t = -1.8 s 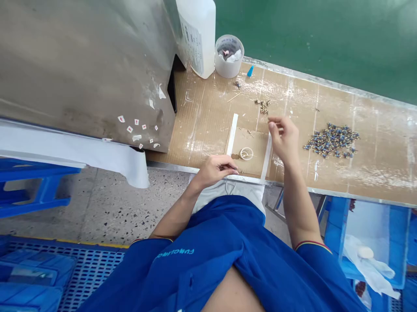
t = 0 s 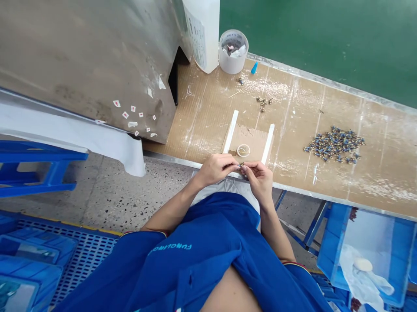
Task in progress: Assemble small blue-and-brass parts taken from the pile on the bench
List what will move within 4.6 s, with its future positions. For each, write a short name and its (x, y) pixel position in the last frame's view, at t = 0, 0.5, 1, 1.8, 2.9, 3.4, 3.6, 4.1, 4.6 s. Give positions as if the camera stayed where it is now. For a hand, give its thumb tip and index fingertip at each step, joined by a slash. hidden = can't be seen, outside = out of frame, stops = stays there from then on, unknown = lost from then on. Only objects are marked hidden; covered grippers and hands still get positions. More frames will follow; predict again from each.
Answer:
small blue insert: hidden hidden hidden hidden hidden hidden hidden (132, 174) (225, 162)
right hand: (242, 166)/(242, 167) (238, 169)/(240, 173) (236, 171)/(238, 176) (237, 168)/(240, 173) (333, 157)/(332, 154) (341, 168)/(339, 164) (340, 167)/(336, 164) (334, 170)/(333, 166) (334, 169)/(334, 166)

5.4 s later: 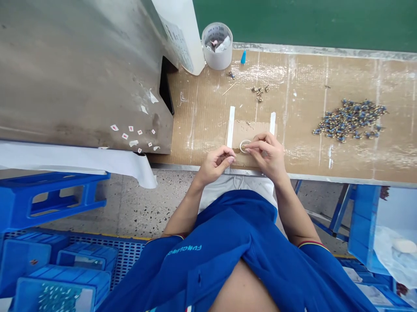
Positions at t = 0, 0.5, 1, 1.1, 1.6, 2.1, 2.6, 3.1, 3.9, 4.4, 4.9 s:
thin wooden glue stick: (246, 147) (245, 147) (247, 154) (246, 155) (243, 158) (242, 159) (250, 145) (246, 146) stops
small brass fitting: hidden hidden hidden hidden hidden hidden hidden (264, 98) (253, 160) (245, 161) (244, 164)
small blue insert: (234, 158) (238, 162) (241, 161) (242, 162) (241, 162) (240, 162) (241, 162) (238, 160) (241, 161) (242, 162) (241, 164)
left hand: (235, 158)/(234, 159) (238, 161)/(238, 163) (241, 163)/(241, 164) (241, 164)/(241, 164) (241, 163)/(242, 163) (240, 164)/(241, 163) (240, 163)/(240, 164) (236, 161)/(238, 162) (239, 162)/(241, 162) (242, 163)/(241, 165) (241, 163)/(239, 167)
right hand: (246, 147)/(243, 148) (248, 144)/(245, 147) (253, 154)/(249, 157) (251, 155)/(248, 158) (248, 157)/(244, 160) (247, 157)/(243, 160) (255, 144)/(252, 146) (265, 102)/(264, 101) (251, 159)/(253, 158) (244, 163)/(246, 163) (242, 165)/(245, 168)

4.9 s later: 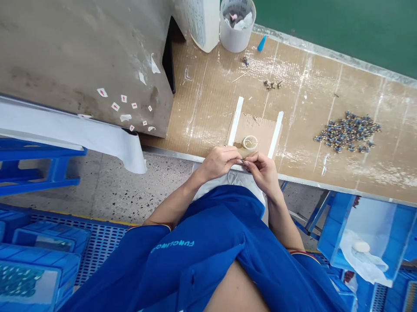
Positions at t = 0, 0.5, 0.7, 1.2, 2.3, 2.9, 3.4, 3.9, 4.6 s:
small blue insert: hidden hidden hidden hidden hidden hidden hidden (213, 157) (240, 156)
right hand: (243, 161)/(244, 165) (244, 161)/(243, 161) (247, 159)/(244, 159) (245, 160)/(244, 165) (339, 150)/(346, 145) (329, 154)/(324, 150) (329, 154)/(324, 151) (326, 156)/(323, 151) (256, 145)/(252, 144)

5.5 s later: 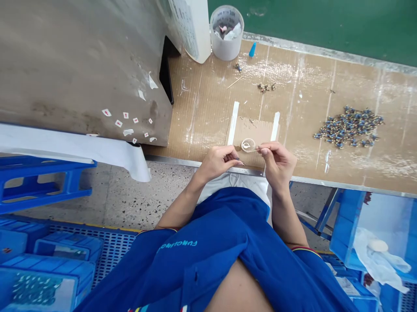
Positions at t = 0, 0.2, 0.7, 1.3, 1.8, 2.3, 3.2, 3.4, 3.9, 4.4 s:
thin wooden glue stick: (253, 151) (247, 156) (243, 158) (243, 158) (251, 143) (248, 146) stops
small brass fitting: hidden hidden hidden hidden hidden (277, 87) (249, 160) (244, 161) stops
left hand: (247, 162)/(234, 163) (248, 163)/(235, 163) (247, 163)/(234, 163) (247, 164)/(234, 164) (242, 162)/(234, 163) stops
right hand: (259, 147)/(255, 149) (254, 152)/(250, 154) (249, 154)/(244, 156) (248, 156)/(243, 158) (256, 144)/(252, 144) (275, 86)/(276, 92) (249, 160)/(250, 159) (245, 160)/(244, 159) (242, 162)/(243, 164) (241, 163)/(244, 167)

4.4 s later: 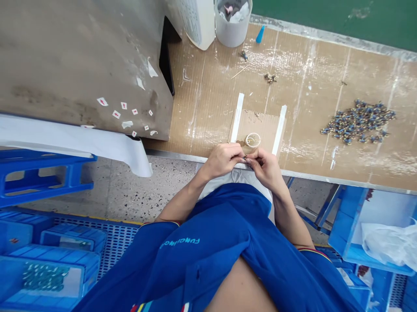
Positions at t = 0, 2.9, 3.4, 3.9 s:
right hand: (246, 158)/(248, 162) (349, 149)/(344, 145) (349, 144)/(346, 150) (343, 147)/(344, 148)

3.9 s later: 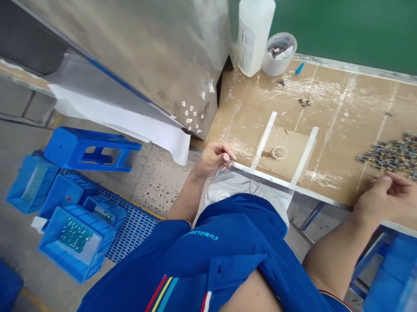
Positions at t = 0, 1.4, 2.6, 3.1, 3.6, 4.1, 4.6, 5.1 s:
small brass fitting: hidden hidden hidden hidden (312, 101) (310, 117) (315, 115) (327, 132)
small blue insert: (233, 160) (272, 159) stops
left hand: (230, 158)/(231, 161) (271, 162)/(272, 162) (272, 163)/(274, 163) (271, 162)/(273, 162) (268, 161)/(274, 162) (268, 162)/(274, 162) (268, 161)/(275, 161) (271, 164)/(272, 164)
right hand: (385, 175)/(387, 178) (287, 150)/(283, 152) (283, 159)/(279, 160) (293, 152)/(288, 154) (314, 105)/(309, 102) (312, 116)/(313, 119) (317, 119)/(311, 118) (325, 133)/(320, 134)

